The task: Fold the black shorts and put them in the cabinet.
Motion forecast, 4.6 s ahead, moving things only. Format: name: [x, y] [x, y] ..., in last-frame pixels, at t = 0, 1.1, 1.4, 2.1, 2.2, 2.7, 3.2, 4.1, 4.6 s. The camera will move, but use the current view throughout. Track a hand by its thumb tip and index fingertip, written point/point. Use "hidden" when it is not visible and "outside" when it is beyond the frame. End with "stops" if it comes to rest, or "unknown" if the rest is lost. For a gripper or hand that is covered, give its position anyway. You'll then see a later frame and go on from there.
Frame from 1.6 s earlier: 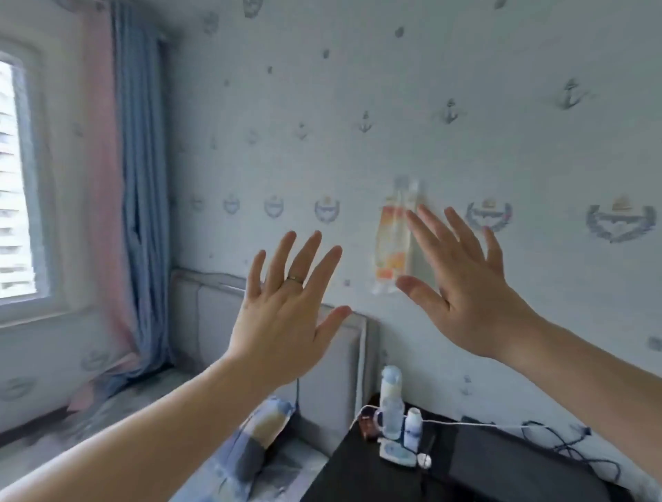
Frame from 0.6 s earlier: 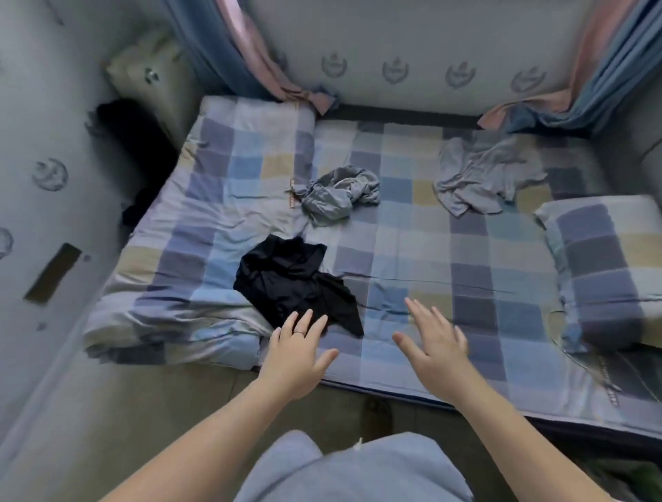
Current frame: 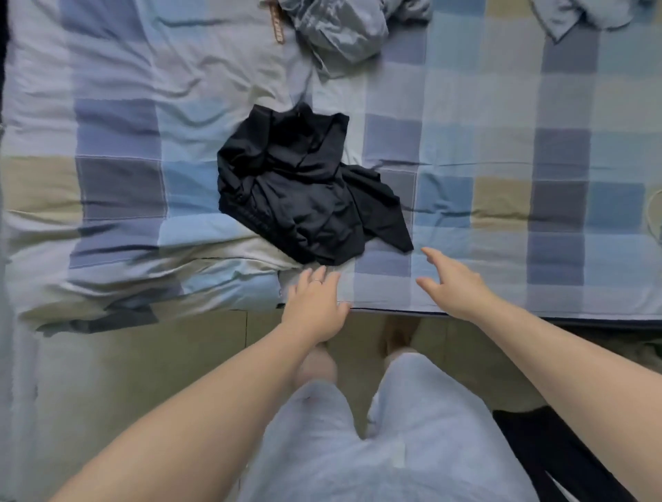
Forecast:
black shorts: [305, 188] [316, 202] [322, 204] [599, 291] outside hidden hidden outside outside
left hand: [347, 298]/[335, 268] [310, 179]/[311, 184] [357, 242]/[359, 249] [550, 221]/[610, 244] [585, 191]/outside outside outside outside outside
right hand: [416, 274]/[422, 246] [338, 181]/[339, 178] [373, 224]/[367, 187] [600, 259]/[578, 225] [646, 249]/[640, 233] unknown

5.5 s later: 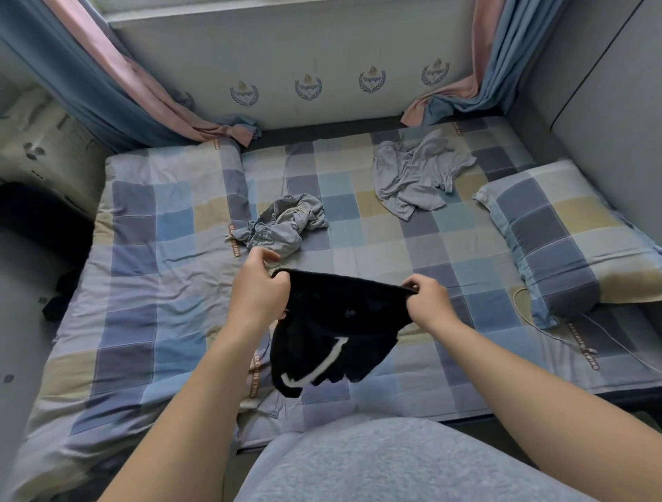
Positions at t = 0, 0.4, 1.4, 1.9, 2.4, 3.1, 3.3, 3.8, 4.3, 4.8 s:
black shorts: [336, 321] [380, 303] [353, 331] [344, 325] [341, 301] [349, 303] [344, 303] [355, 330] [350, 264] [354, 363]
left hand: [277, 274]/[282, 262] [364, 309]/[351, 289] [248, 318]/[266, 309] [279, 325]/[285, 314] [274, 272]/[290, 278] [329, 283]/[332, 257] [325, 285]/[333, 253] [312, 296]/[327, 281] [310, 275]/[318, 266] [318, 419]/[330, 414]
right hand: [415, 300]/[399, 296] [374, 252]/[361, 249] [453, 300]/[432, 293] [424, 308]/[406, 283] [404, 247]/[415, 264] [362, 245]/[349, 237] [379, 263]/[391, 230] [359, 294]/[357, 280] [361, 273]/[360, 244] [366, 421]/[374, 409]

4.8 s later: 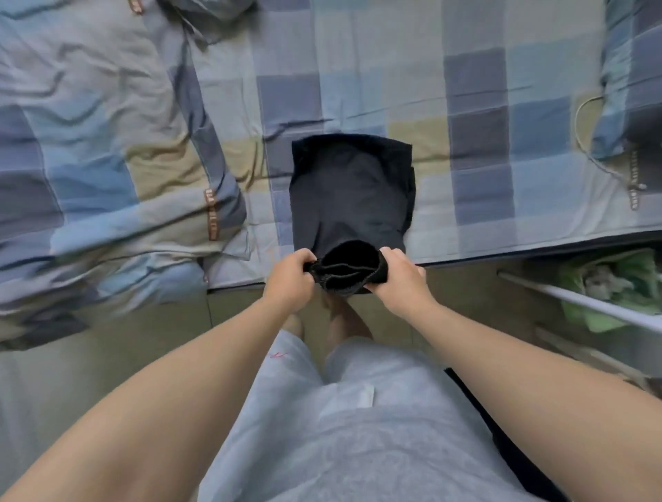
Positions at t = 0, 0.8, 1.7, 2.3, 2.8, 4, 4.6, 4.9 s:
black shorts: [350, 207] [350, 208] [324, 256] [375, 359] outside outside outside outside
left hand: [298, 278]/[315, 271] [317, 181]/[311, 178] [295, 243]/[284, 240] [329, 313]/[322, 304] outside outside outside outside
right hand: [363, 280]/[374, 267] [380, 172]/[391, 170] [353, 249]/[364, 256] [440, 400]/[442, 389] outside outside outside outside

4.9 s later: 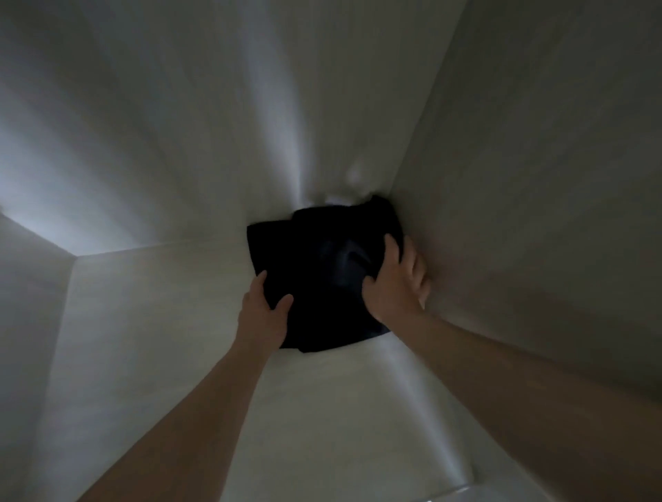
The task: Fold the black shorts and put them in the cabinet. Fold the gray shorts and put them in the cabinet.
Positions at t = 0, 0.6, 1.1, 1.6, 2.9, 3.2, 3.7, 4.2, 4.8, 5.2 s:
black shorts: [326, 271] [341, 272] [341, 272] [341, 272] hidden hidden hidden hidden hidden hidden
left hand: [288, 296]/[267, 273] [314, 425]/[283, 382] outside unknown
right hand: [371, 279]/[388, 238] [364, 369]/[379, 325] outside/[373, 449] outside unknown

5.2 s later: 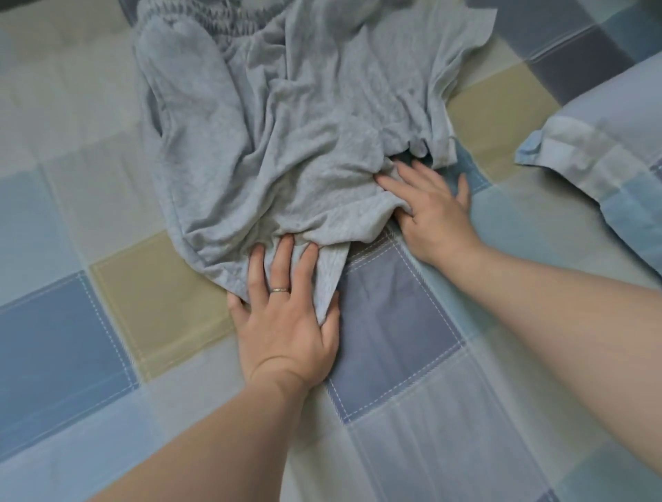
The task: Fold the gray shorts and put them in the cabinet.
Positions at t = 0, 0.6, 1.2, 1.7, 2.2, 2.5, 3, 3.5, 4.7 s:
light gray sweat shorts: [300, 140] [355, 420] hidden hidden hidden hidden hidden hidden hidden
left hand: [330, 295]/[308, 251] [311, 338]/[314, 291] unknown
right hand: [395, 207]/[376, 173] [421, 378]/[411, 329] outside unknown

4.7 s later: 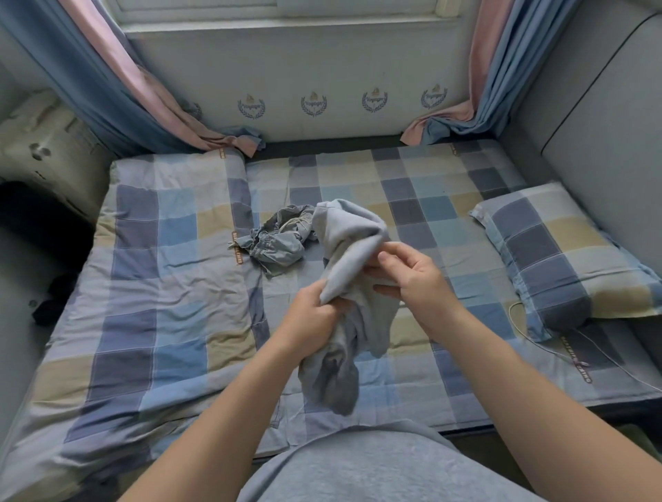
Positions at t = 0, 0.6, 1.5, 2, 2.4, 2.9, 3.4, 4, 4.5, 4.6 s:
light gray sweat shorts: [346, 295] [324, 328] [358, 317] [317, 340] [333, 342] [322, 352] [325, 331] [327, 357] [336, 350] [336, 356]
left hand: [344, 303]/[353, 300] [299, 290]/[314, 289] [302, 281]/[314, 273] [304, 275]/[315, 271] [236, 313]/[246, 298] [318, 291]/[326, 288] [237, 328]/[243, 321] [290, 290]/[304, 281] [227, 332]/[234, 336] [222, 339]/[229, 345]
right hand: [378, 255]/[366, 251] [354, 327]/[340, 306] [393, 284]/[394, 282] [339, 320]/[339, 323] [402, 308]/[397, 310] [343, 336]/[342, 298] [416, 284]/[410, 292] [342, 316]/[344, 316] [438, 320]/[426, 315] [446, 319]/[435, 316]

